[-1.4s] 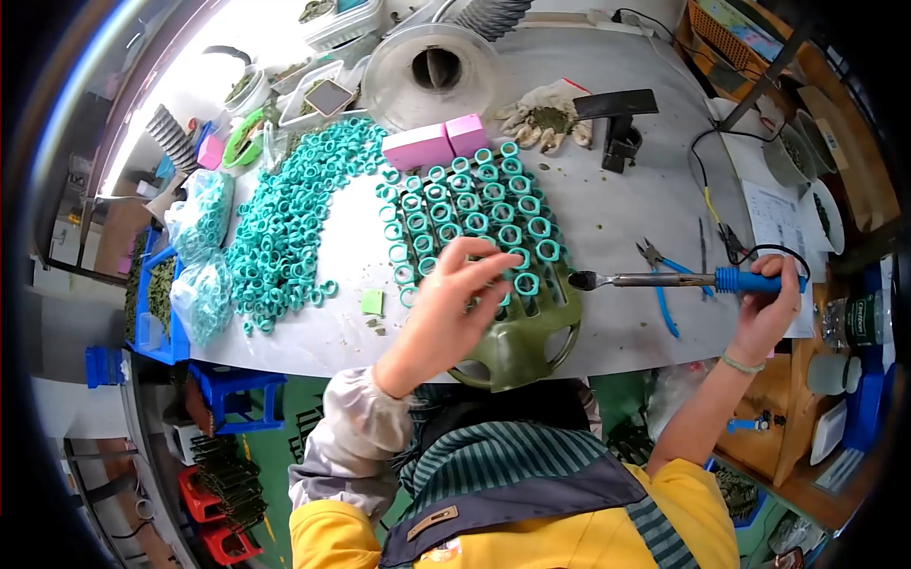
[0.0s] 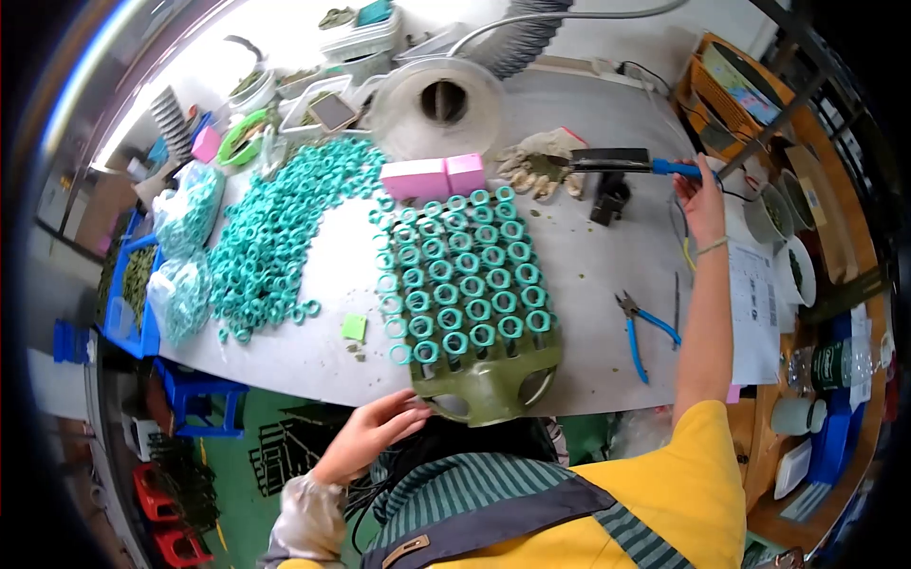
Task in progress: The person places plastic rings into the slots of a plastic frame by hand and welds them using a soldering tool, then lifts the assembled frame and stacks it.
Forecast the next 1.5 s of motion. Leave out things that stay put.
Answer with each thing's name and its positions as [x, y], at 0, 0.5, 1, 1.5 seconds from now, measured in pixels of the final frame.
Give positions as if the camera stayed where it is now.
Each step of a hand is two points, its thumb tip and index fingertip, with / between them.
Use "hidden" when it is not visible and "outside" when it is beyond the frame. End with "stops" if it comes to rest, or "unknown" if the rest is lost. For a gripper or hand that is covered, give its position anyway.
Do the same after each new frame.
olive green plastic frame with teal rings: [467, 302] [458, 299] [546, 353] [670, 529]
left hand: [412, 413]/[419, 392] [413, 410]/[418, 380] [381, 424]/[409, 392] [579, 469]/[633, 458]
right hand: [702, 158]/[686, 162] [708, 179]/[690, 182] [722, 321]/[715, 315] outside

